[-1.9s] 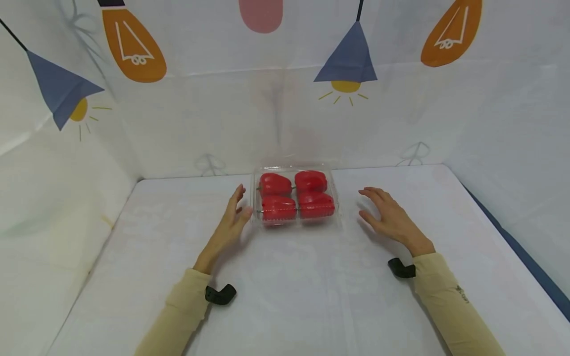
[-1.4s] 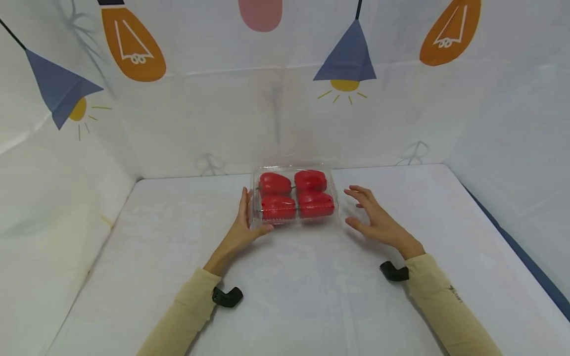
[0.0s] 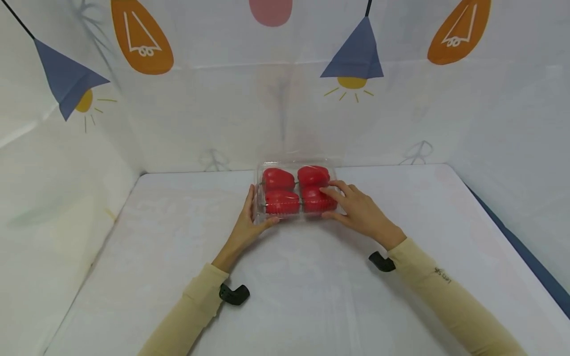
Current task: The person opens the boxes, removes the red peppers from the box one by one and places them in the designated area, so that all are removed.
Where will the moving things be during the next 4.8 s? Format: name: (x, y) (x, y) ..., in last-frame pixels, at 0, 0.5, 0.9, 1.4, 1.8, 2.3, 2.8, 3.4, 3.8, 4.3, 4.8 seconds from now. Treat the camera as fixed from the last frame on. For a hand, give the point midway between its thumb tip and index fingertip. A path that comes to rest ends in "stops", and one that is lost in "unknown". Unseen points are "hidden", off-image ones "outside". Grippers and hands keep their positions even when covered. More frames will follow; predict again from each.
right hand: (325, 207) (325, 205) (326, 205) (327, 205) (327, 205) (330, 204) (330, 205) (332, 208) (333, 206) (335, 205) (339, 192)

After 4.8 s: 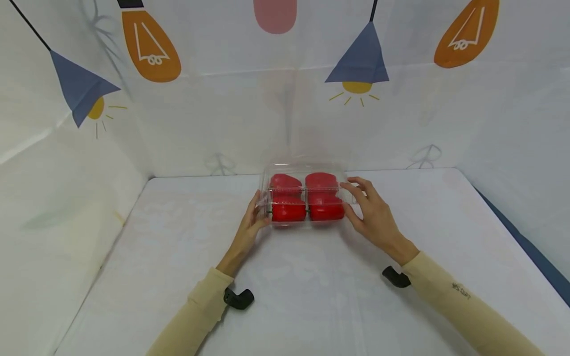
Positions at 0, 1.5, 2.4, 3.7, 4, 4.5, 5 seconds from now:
clear plastic box with hinged lid: (306, 194) (306, 178) (305, 172) stops
right hand: (345, 197) (346, 145) (342, 150) (321, 205) stops

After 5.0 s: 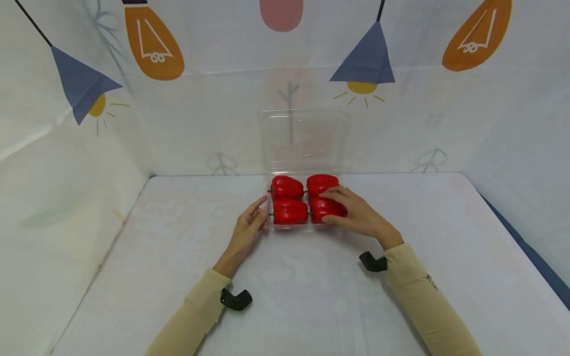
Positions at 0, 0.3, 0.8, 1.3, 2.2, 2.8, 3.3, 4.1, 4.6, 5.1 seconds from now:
red bell pepper: (328, 210) (328, 210) (329, 210) (329, 210) (329, 209) (332, 208) (333, 207) (338, 203) (343, 200) (347, 197)
right hand: (323, 210) (324, 210) (327, 211) (328, 209) (327, 208) (329, 205) (330, 205) (336, 200) (342, 196) (346, 194)

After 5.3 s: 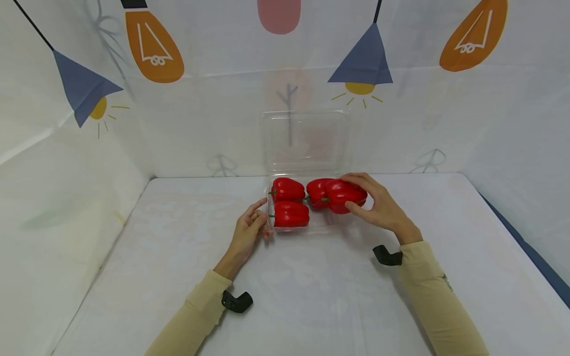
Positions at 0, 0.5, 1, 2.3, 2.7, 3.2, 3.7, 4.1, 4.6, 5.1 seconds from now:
red bell pepper: (347, 197) (354, 192) (358, 189) (369, 186) stops
right hand: (346, 193) (354, 189) (359, 187) (373, 183) (374, 185) (373, 186) (370, 187) (371, 188) stops

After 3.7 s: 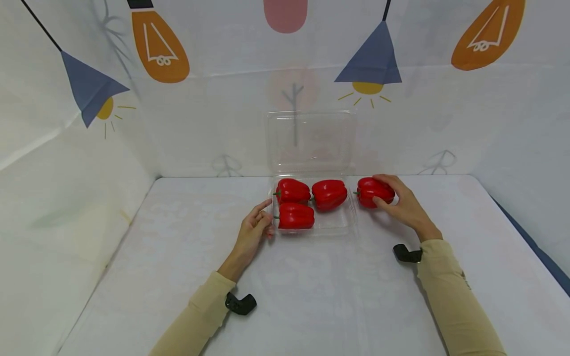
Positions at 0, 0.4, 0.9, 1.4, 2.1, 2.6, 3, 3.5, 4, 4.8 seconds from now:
right hand: (377, 189) (378, 190) (379, 189) (382, 189) (385, 188) (385, 187) (383, 186) (377, 187) (356, 195) (339, 197)

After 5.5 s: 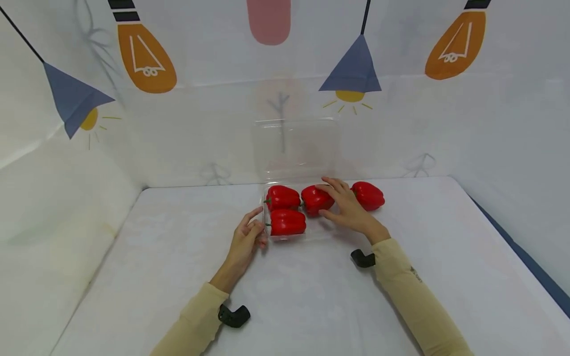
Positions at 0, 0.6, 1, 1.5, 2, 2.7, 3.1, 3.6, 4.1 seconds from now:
red bell pepper: (317, 199) (317, 200) (317, 202) (317, 202) (320, 198) (337, 188) (346, 187) (358, 182) (370, 178)
right hand: (320, 201) (321, 201) (321, 202) (320, 203) (323, 199) (344, 191) (354, 190) (367, 186) (380, 182)

